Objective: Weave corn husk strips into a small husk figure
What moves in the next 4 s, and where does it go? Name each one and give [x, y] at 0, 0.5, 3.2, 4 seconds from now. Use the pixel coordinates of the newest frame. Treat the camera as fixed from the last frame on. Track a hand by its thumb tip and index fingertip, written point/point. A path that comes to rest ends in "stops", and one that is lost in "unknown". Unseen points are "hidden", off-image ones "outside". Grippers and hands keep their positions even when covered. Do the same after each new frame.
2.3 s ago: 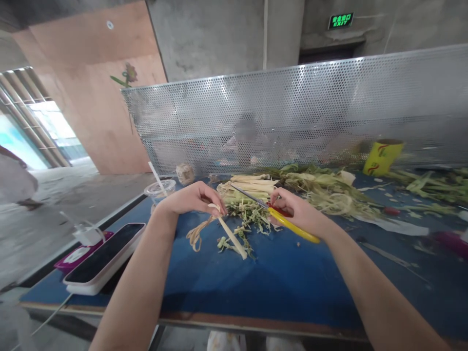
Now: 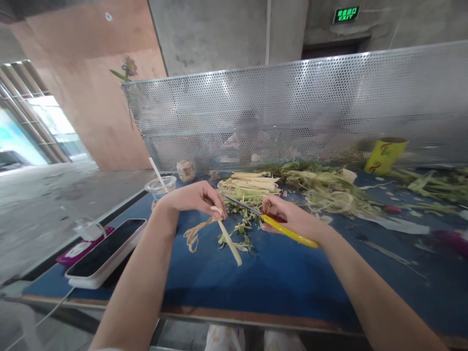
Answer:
scissors with yellow and red handles: [267, 217] [267, 218] [249, 194] [241, 216]
pale corn husk piece tied with raffia: [220, 223] [219, 223] [151, 216] [169, 226]
left hand: [219, 218]/[224, 218] [218, 217]/[223, 217] [135, 197]/[141, 199] [157, 211]/[156, 215]
right hand: [261, 226]/[268, 216] [262, 227]/[268, 216] [247, 201]/[242, 179] [236, 230]/[236, 200]

